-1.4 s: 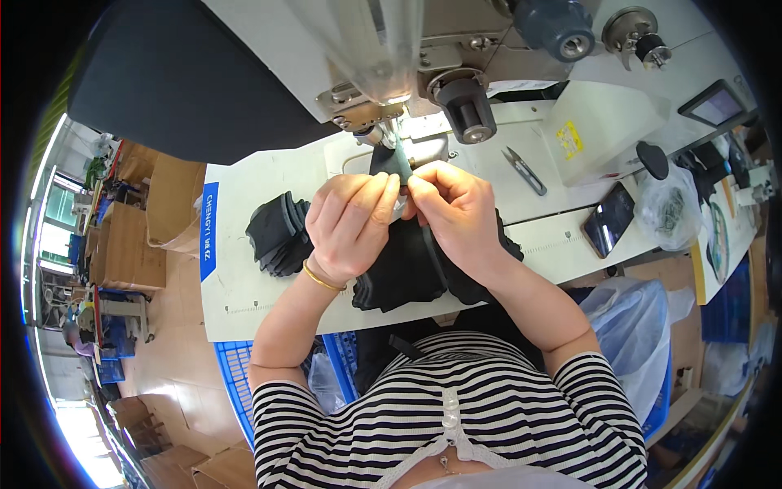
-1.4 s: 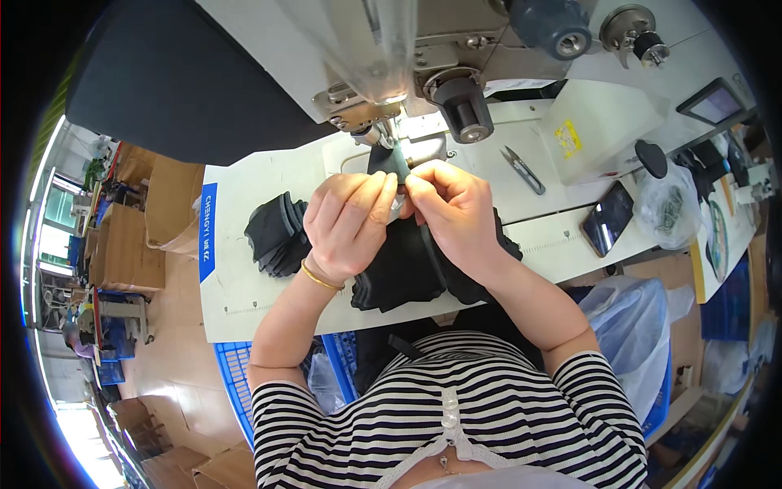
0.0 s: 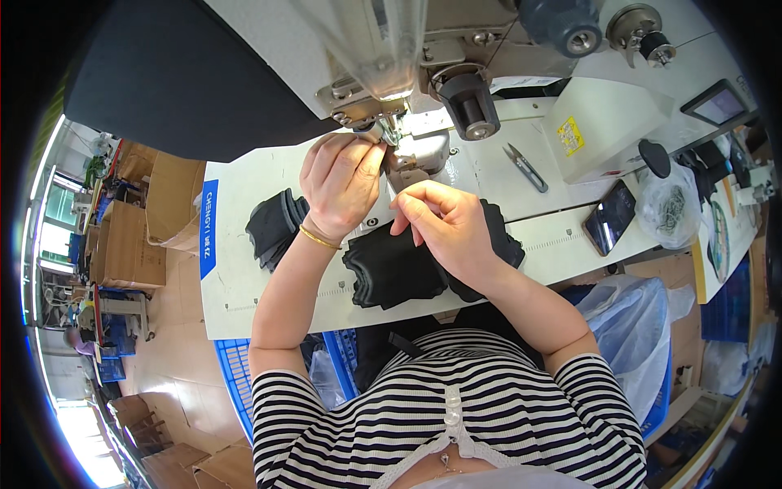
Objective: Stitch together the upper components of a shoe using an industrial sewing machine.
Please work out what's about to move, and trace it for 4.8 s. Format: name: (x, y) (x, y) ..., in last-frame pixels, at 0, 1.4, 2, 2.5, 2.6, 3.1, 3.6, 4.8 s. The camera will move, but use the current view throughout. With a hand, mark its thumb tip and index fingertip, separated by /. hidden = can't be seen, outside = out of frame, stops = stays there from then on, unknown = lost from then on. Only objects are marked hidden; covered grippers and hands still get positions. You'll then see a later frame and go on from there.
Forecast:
black shoe panel with gray edge: (393, 264) (393, 264) (414, 257) (413, 259) (413, 264) (401, 272) (411, 262) (400, 243)
black leather shoe panel: (495, 242) (495, 242) (469, 249) (468, 246) (473, 250) (456, 250) hidden hidden
left hand: (371, 151)/(379, 141) (276, 240)/(271, 218) (411, 244)/(406, 230) (416, 240)/(407, 229) (416, 246)/(414, 235) (397, 237)/(392, 228) (408, 227)/(403, 210) (383, 209)/(378, 198)
right hand: (403, 200)/(396, 211) (479, 228)/(490, 200) (491, 223)/(492, 205) (496, 220)/(497, 208) (499, 224)/(498, 214) (435, 231)/(426, 215) (434, 236)/(431, 224) (438, 231)/(435, 224)

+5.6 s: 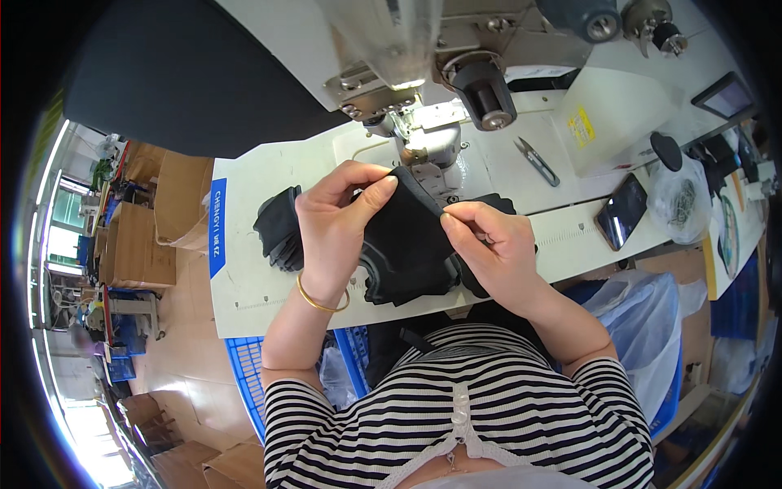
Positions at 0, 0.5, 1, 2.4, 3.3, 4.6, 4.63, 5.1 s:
black shoe panel with gray edge: (402, 224) (391, 196) (392, 195) (382, 176) (397, 171) (384, 152) (385, 152) (394, 144)
left hand: (389, 182)/(386, 173) (391, 144)/(389, 137) (390, 144)/(386, 137) (366, 131)/(369, 111) (394, 181)/(392, 154) (388, 187)/(404, 172) (387, 186)/(404, 171) (387, 179)/(395, 151)
right hand: (447, 222)/(444, 219) (438, 190)/(428, 195) (439, 190)/(427, 195) (426, 183)/(412, 186) (425, 179)/(419, 170) (422, 173)/(418, 189) (421, 172)/(418, 189) (425, 176)/(412, 187)

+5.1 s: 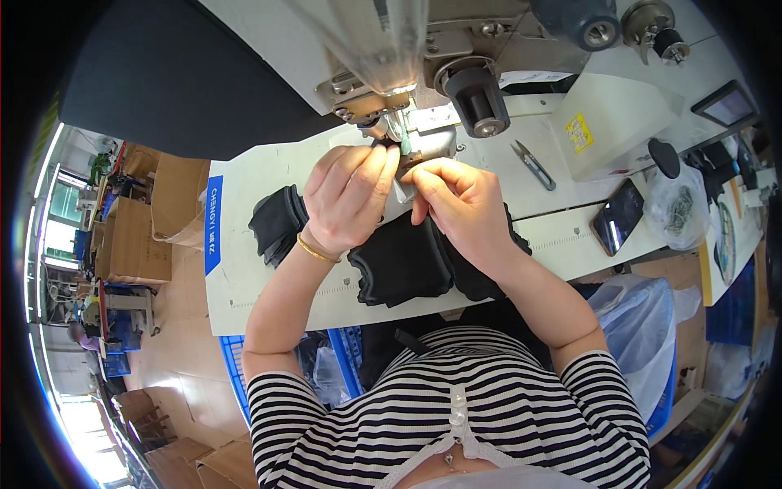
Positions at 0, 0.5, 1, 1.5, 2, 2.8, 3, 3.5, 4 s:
black shoe panel with gray edge: (389, 145) (382, 151) (377, 156) (373, 159) (275, 215) stops
black shoe panel with gray edge: (401, 260) (401, 260) (401, 260) (401, 260) (401, 260) (409, 252) (413, 284) (418, 262) (420, 259)
black leather shoe panel: (472, 276) (472, 276) (472, 276) (472, 276) (472, 276) (465, 249) (455, 254) hidden hidden
left hand: (382, 180)/(391, 152) (380, 154)/(384, 140) (374, 147)/(385, 138) (373, 157)/(362, 135) (267, 236)/(266, 206) (400, 240)/(394, 234) (405, 259)/(399, 250) (410, 244)/(401, 236) (412, 230)/(413, 220)
right hand: (419, 177)/(407, 188) (417, 185)/(405, 197) (414, 198)/(406, 208) (470, 213)/(485, 181) (481, 229)/(498, 195) (506, 219)/(515, 192) (494, 230)/(499, 217) (448, 241)/(440, 228) (445, 234)/(439, 223)

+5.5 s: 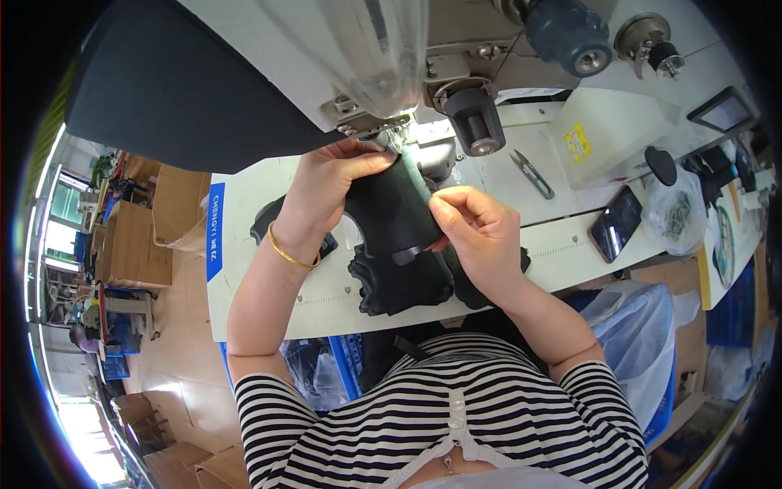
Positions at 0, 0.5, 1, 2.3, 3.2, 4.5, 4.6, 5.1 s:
black shoe panel with gray edge: (392, 207) (390, 206) (390, 205) (399, 173) (395, 166) (394, 154) stops
left hand: (385, 158)/(387, 149) (383, 156)/(382, 145) (384, 165)/(386, 147) (395, 186)/(372, 152) (392, 199)/(409, 186) (382, 189)/(395, 162) (383, 183)/(394, 160) (381, 160)/(388, 152)
right hand: (436, 204)/(426, 208) (436, 206)/(426, 210) (434, 223)/(422, 222) (415, 191)/(409, 185) (424, 188)/(418, 199) (433, 193)/(422, 201) (439, 195)/(429, 203) (502, 159)/(507, 150)

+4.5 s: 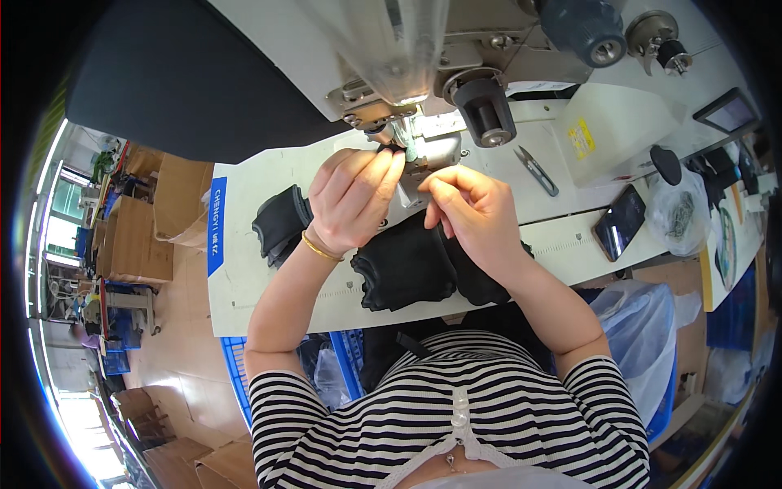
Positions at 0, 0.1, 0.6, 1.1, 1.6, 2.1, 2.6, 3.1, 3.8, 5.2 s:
black shoe panel with gray edge: (396, 148) (394, 148) (390, 149) (387, 150) (384, 151) (385, 260) (398, 271) (283, 215) (277, 217) (277, 217)
black shoe panel with gray edge: (404, 265) (404, 265) (404, 265) (404, 265) (404, 265) (404, 265) (404, 265) (404, 265) (401, 267) (390, 306)
black leather shoe panel: (477, 281) (477, 281) (477, 281) (477, 281) (477, 281) (477, 281) (477, 281) (477, 281) (463, 259) (446, 282)
metal thread snips: (536, 172) (536, 172) (528, 163) (522, 158) (535, 153) (457, 236) (458, 232) (531, 160) (535, 171) (535, 171)
left hand: (384, 183)/(397, 155) (385, 177)/(396, 153) (383, 154)/(390, 145) (383, 153)/(389, 143) (373, 149)/(375, 142) (356, 247)/(369, 238) (371, 260)/(389, 251) (286, 234)/(280, 209) (415, 243)/(406, 228) (422, 261)/(414, 251)
right hand: (435, 187)/(424, 195) (442, 190)/(431, 197) (504, 154)/(509, 145) (527, 167)/(530, 163) (542, 160)/(545, 155) (445, 246)/(456, 228) (450, 242)/(458, 233) (525, 165)/(538, 152) (492, 230)/(507, 203) (454, 257)/(453, 242)

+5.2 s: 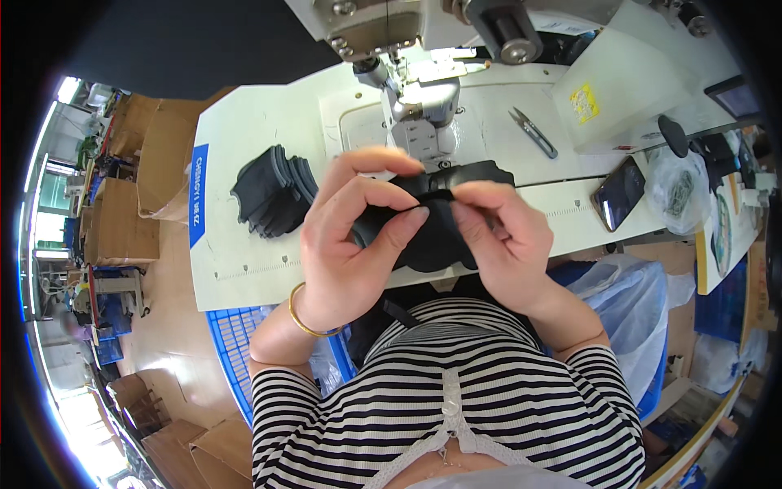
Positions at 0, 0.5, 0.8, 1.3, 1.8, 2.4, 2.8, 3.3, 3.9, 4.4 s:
black shoe panel with gray edge: (403, 235) (423, 233) (425, 234) (404, 208) (402, 208) (410, 199) (411, 200) (396, 195) (390, 156) (385, 153)
left hand: (417, 215)/(409, 203) (420, 207)/(411, 200) (425, 199)/(420, 180) (390, 164)/(387, 157) (387, 160)/(387, 153) (371, 158)/(373, 143) (386, 155)/(385, 143) (385, 148)/(385, 141) (381, 96)/(382, 90) (384, 96)/(382, 92)
right hand: (452, 212)/(451, 195) (446, 213)/(447, 198) (448, 208)/(450, 197) (441, 213)/(445, 193) (436, 210)/(441, 191) (431, 196)/(433, 186) (448, 207)/(450, 201) (441, 204)/(440, 197) (436, 156)/(424, 161) (434, 150)/(421, 157)

